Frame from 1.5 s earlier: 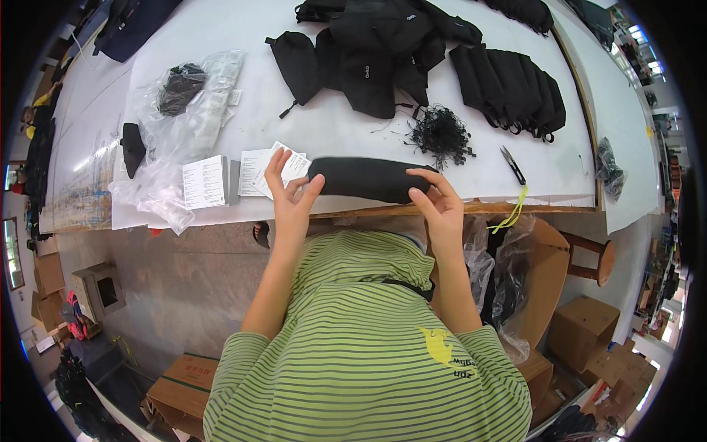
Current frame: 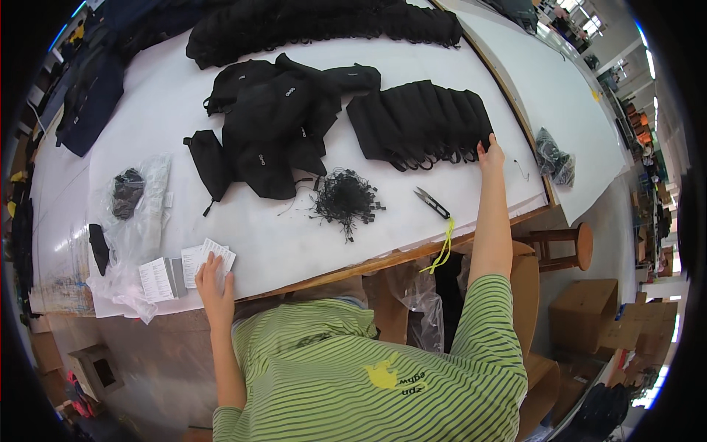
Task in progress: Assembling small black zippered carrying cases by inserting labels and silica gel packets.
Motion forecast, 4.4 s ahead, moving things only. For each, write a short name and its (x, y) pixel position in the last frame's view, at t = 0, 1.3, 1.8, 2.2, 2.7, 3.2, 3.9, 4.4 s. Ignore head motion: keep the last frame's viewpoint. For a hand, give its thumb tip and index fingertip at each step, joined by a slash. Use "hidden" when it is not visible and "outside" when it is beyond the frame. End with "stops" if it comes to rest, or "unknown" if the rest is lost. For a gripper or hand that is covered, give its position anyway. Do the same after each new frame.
black zippered case: (477, 119) (466, 134) stops
folded black-and-white label card: hidden (263, 268) (230, 263) (249, 258) (257, 258) (264, 281) (248, 283) (261, 288)
black string tag fastener: hidden hidden (383, 176) (411, 171) (345, 233) (293, 282) (272, 276) (275, 270)
left hand: (229, 277)/(219, 260) (275, 285)/(274, 273) (224, 267)/(215, 247) (251, 280)/(230, 247) (252, 275)/(239, 250) (263, 284)/(243, 253) (255, 281)/(244, 269) (267, 285)/(261, 273)
right hand: (491, 132)/(486, 134) (312, 209)/(316, 205) (365, 149)/(370, 148) (417, 127)/(419, 128) (391, 163)/(394, 164) (284, 293)/(289, 287) (275, 280)/(278, 277) (278, 275)/(282, 271)

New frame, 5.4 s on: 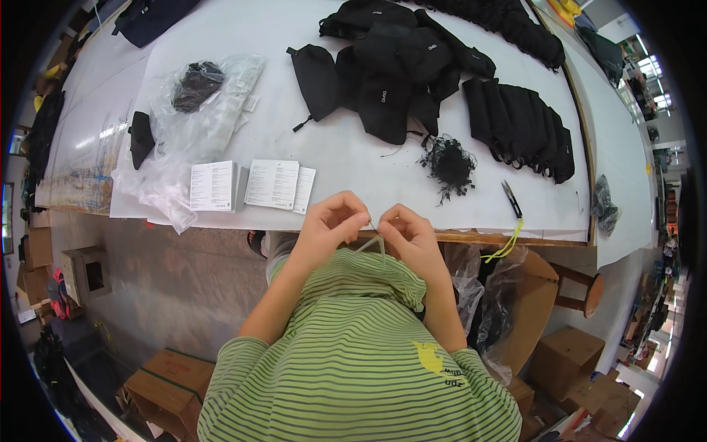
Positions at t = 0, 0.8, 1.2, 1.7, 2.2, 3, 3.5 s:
black zippered case: (316, 82) (343, 95) (356, 150) (357, 165) (347, 172) stops
folded black-and-white label card: (370, 242) (392, 228) (409, 244) (373, 243) (367, 235) (362, 242) (374, 229)
black string tag fastener: (373, 227) (402, 215) (418, 223) (369, 219) (357, 221) (362, 222) (367, 219)
left hand: (366, 216)/(366, 217) (296, 72)/(299, 90) (362, 195)/(371, 172) (356, 221)/(356, 215) (333, 200)/(333, 199) (353, 217)/(352, 216) (361, 223)/(357, 224)
right hand: (378, 228)/(379, 227) (402, 228)/(401, 230) (417, 236)/(416, 236) (373, 225)/(376, 218) (384, 222)/(386, 211) (366, 226)/(366, 225) (376, 219)/(370, 219)

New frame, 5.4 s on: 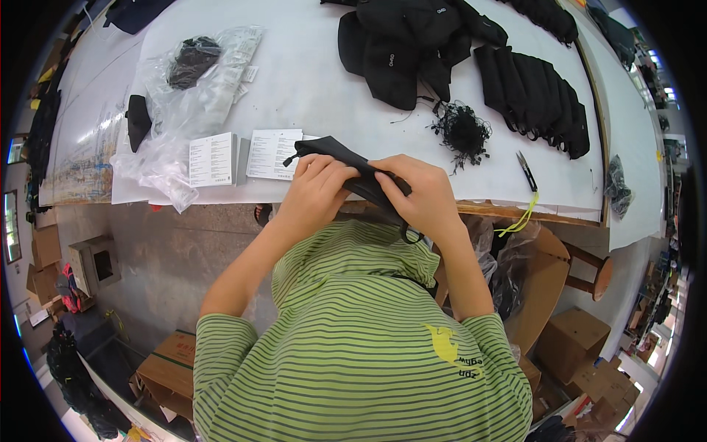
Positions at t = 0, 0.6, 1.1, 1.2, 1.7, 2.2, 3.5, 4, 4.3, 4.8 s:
black zippered case: (359, 177) (357, 173) (355, 176) (355, 177) (367, 176) (363, 167) (381, 199) (381, 175) stops
folded black-and-white label card: hidden hidden hidden hidden (386, 221) (393, 216) (494, 140) (418, 153) hidden hidden
left hand: (342, 189)/(353, 176) (341, 189)/(350, 173) (341, 190)/(350, 177) (342, 190)/(351, 179) (372, 204)/(371, 190) (369, 187)/(369, 175) (381, 224)/(371, 216) (372, 193)/(374, 178) (376, 195)/(374, 165) (365, 173)/(363, 157)
right hand: (383, 176)/(377, 165) (376, 180)/(372, 170) (375, 182)/(371, 173) (377, 180)/(372, 169) (420, 162)/(417, 154) (377, 222)/(390, 209) (499, 140)/(489, 143) (425, 159)/(433, 170) (387, 182)/(396, 176) (404, 197)/(405, 182)

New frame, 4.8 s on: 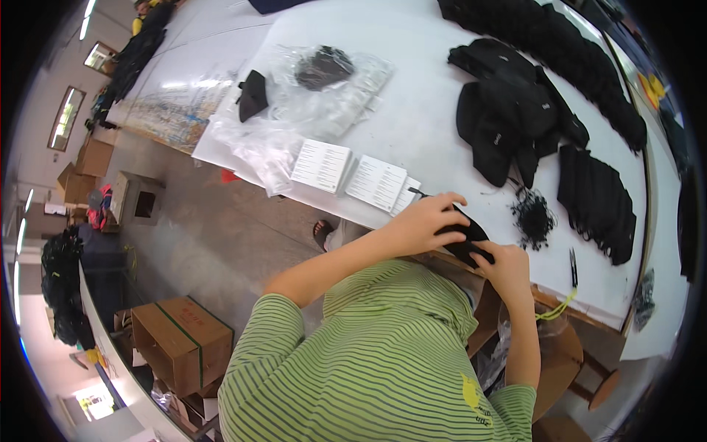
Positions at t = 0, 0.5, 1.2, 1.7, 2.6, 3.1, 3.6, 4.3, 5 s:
black zippered case: (463, 234) (450, 226) (462, 209) (455, 220) (472, 227) (476, 230) (465, 201) (469, 259) (448, 224)
bunch of white silica gel packets: hidden hidden (284, 105) (386, 107) (412, 150) stops
left hand: (449, 227)/(452, 212) (294, 112)/(292, 108) (286, 106)/(281, 101) (392, 104)/(383, 98) (463, 212)/(460, 205) (455, 224)/(456, 212) (452, 200)/(441, 181) (470, 250)/(470, 241) (431, 198)/(438, 211)
right hand: (471, 257)/(475, 245) (476, 249)/(481, 240) (485, 233)/(489, 225) (479, 239)/(481, 229) (474, 237)/(476, 229) (481, 242)/(491, 231) (467, 244)/(466, 244) (506, 217)/(507, 220) (435, 261)/(442, 263)

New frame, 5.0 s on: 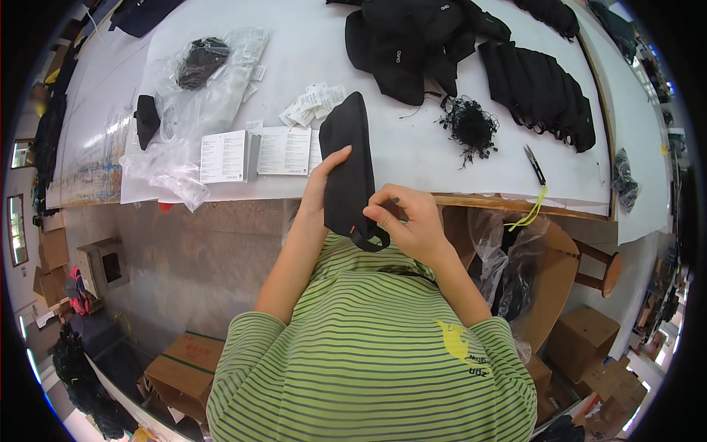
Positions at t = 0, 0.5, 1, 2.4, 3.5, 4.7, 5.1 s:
black zippered case: (349, 169) (355, 148) (371, 166) (603, 121) (586, 117) stops
folded black-and-white label card: hidden hidden (284, 150) (284, 150) (283, 152) (370, 165) (366, 152)
black string tag fastener: hidden hidden hidden hidden hidden (464, 155) (429, 186)
left hand: (345, 145)/(358, 155) (327, 144)/(349, 138) (329, 165)/(358, 160) (343, 175)/(349, 173) (295, 158)/(283, 142) (364, 167)/(366, 152) (358, 149)/(357, 136)
right hand: (366, 211)/(376, 210) (396, 204)/(407, 181) (402, 190)/(407, 174) (607, 157)/(603, 154) (463, 114)/(462, 110) (470, 128)/(469, 129) (430, 180)/(428, 180)

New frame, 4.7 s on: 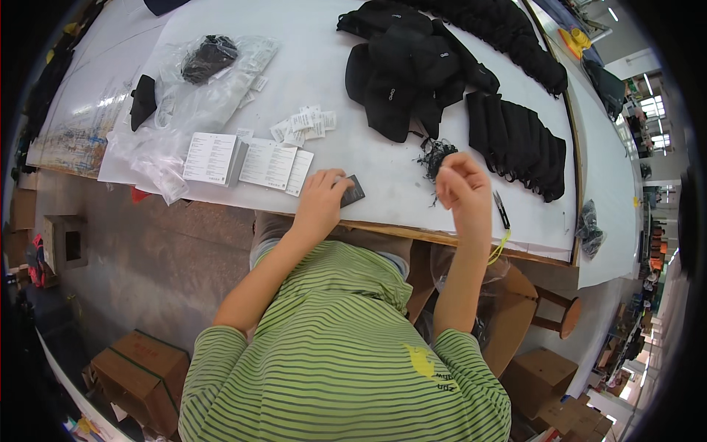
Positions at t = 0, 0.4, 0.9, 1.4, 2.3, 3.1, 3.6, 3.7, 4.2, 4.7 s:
folded black-and-white label card: (347, 191) (346, 179) (372, 212) (366, 211) (356, 201) (348, 202) (351, 205) (354, 208) (357, 207) (361, 213)
black string tag fastener: (437, 192) (401, 217) (397, 210) (385, 210) (378, 209) (371, 212) (390, 207) (388, 207) (378, 207) (377, 211)
left hand: (341, 193)/(345, 179) (339, 175)/(340, 162) (364, 204)/(368, 180) (352, 193)/(368, 184) (355, 189)/(358, 187) (350, 191)/(350, 188) (378, 227)/(357, 174) (379, 233)/(358, 178) (367, 212)/(373, 200) (366, 219)/(373, 207)
right hand: (447, 169)/(445, 169) (402, 212)/(400, 212) (394, 214)/(400, 209) (383, 216)/(389, 212) (379, 212)/(384, 211) (373, 217)/(376, 215) (389, 209)/(393, 207) (389, 210)/(393, 208) (380, 212)/(384, 210) (380, 210)/(386, 205)

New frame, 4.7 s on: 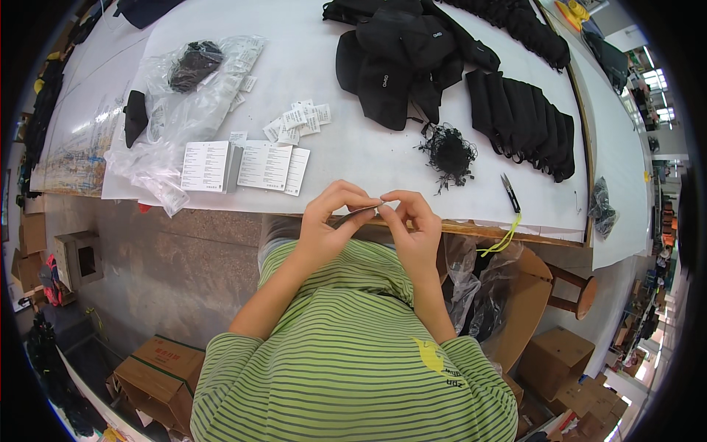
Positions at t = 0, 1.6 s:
folded black-and-white label card: (360, 211) (371, 237)

